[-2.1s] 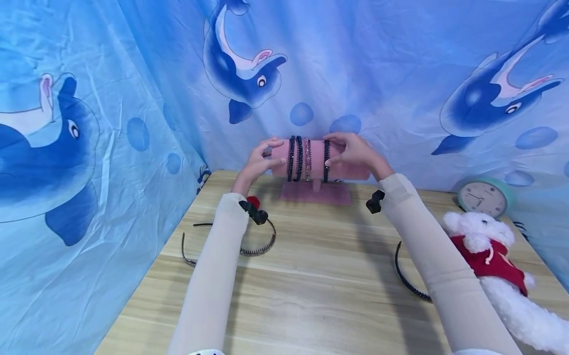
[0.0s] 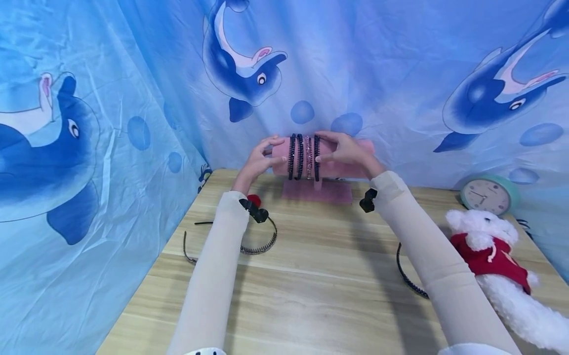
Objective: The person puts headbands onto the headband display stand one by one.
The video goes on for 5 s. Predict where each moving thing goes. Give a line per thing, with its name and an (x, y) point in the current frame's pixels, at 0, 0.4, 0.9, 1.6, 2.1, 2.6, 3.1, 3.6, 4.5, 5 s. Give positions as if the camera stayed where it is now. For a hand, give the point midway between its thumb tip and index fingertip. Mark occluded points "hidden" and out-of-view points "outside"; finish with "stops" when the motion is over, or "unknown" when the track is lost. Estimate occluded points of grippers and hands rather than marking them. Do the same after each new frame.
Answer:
black toothed headband: (409, 283) (409, 283) (409, 283) (409, 283) (430, 297) (419, 309) (410, 300) (384, 286) (380, 291) (378, 271)
right hand: (312, 145) (321, 152) (352, 198) (395, 258) (398, 270) (388, 268) (384, 261) (379, 248) (379, 262) (386, 246)

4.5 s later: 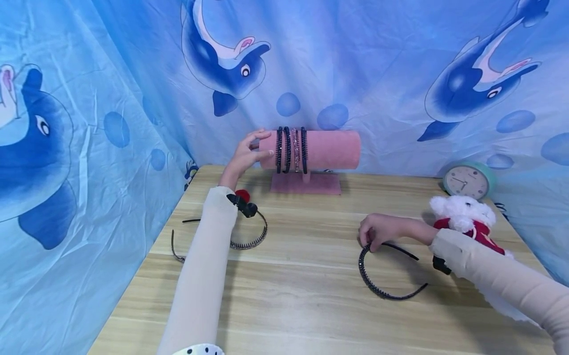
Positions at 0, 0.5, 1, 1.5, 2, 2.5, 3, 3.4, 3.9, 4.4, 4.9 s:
black toothed headband: (365, 278) (364, 260) (363, 217) (376, 193) (386, 171) (388, 148) (384, 138) (382, 136) (374, 138) (361, 144) (358, 147)
right hand: (366, 251) (373, 235) (378, 215) (390, 197) (401, 179) (401, 162) (394, 154) (388, 148) (375, 147) (361, 151) (357, 151)

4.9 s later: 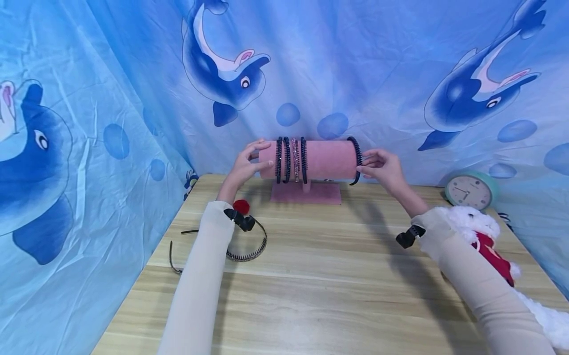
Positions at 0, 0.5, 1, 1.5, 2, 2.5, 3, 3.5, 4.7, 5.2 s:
black toothed headband: (358, 156) (358, 156) (358, 157) (357, 158) (356, 157) (352, 158) (339, 158) (326, 158) (311, 157) (311, 157)
right hand: (357, 161) (356, 158) (354, 150) (352, 148) (350, 149) (347, 150) (334, 151) (321, 153) (304, 152) (305, 153)

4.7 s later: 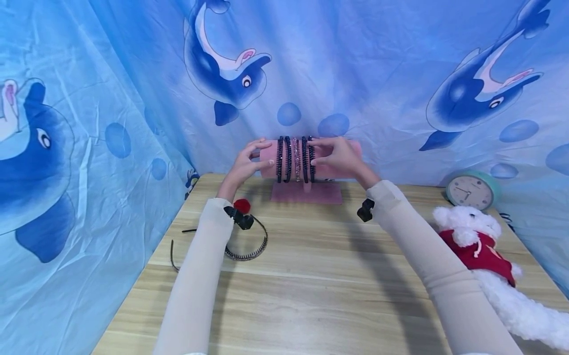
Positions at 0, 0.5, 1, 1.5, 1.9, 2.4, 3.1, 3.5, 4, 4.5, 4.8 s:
lilac rhinestone headband: (248, 256) (248, 256) (248, 256) (248, 256) (246, 257) (251, 259) (265, 265) (269, 265) (279, 259) (301, 236) (317, 222)
right hand: (305, 152) (307, 153) (295, 178) (268, 238) (261, 253) (265, 256) (278, 261) (282, 263) (290, 254) (309, 236) (324, 222)

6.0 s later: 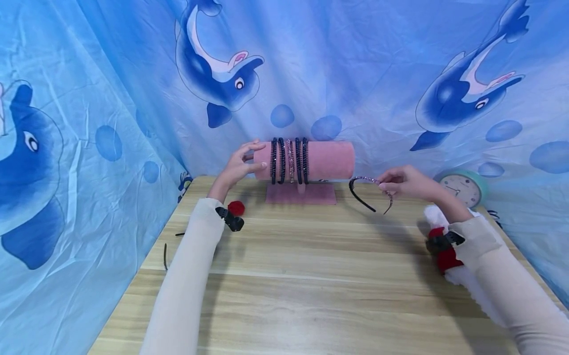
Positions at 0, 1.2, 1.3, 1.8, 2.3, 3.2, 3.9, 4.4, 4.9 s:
lilac rhinestone headband: (368, 179) (365, 154) (363, 153) (355, 155) (354, 156) (350, 158) (349, 159) (346, 159) (336, 160)
right hand: (376, 186) (361, 154) (358, 153) (351, 155) (350, 156) (348, 151) (344, 153) (341, 153) (332, 154)

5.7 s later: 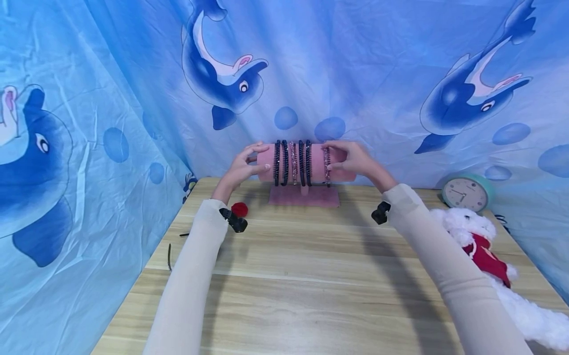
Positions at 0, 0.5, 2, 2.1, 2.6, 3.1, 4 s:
multicolor beaded headband: (170, 264) (170, 264) (170, 264) (170, 264) (170, 264) (202, 271) (222, 273)
left hand: (263, 155) (262, 156) (233, 178) (228, 185) (213, 226) (212, 245) (221, 241)

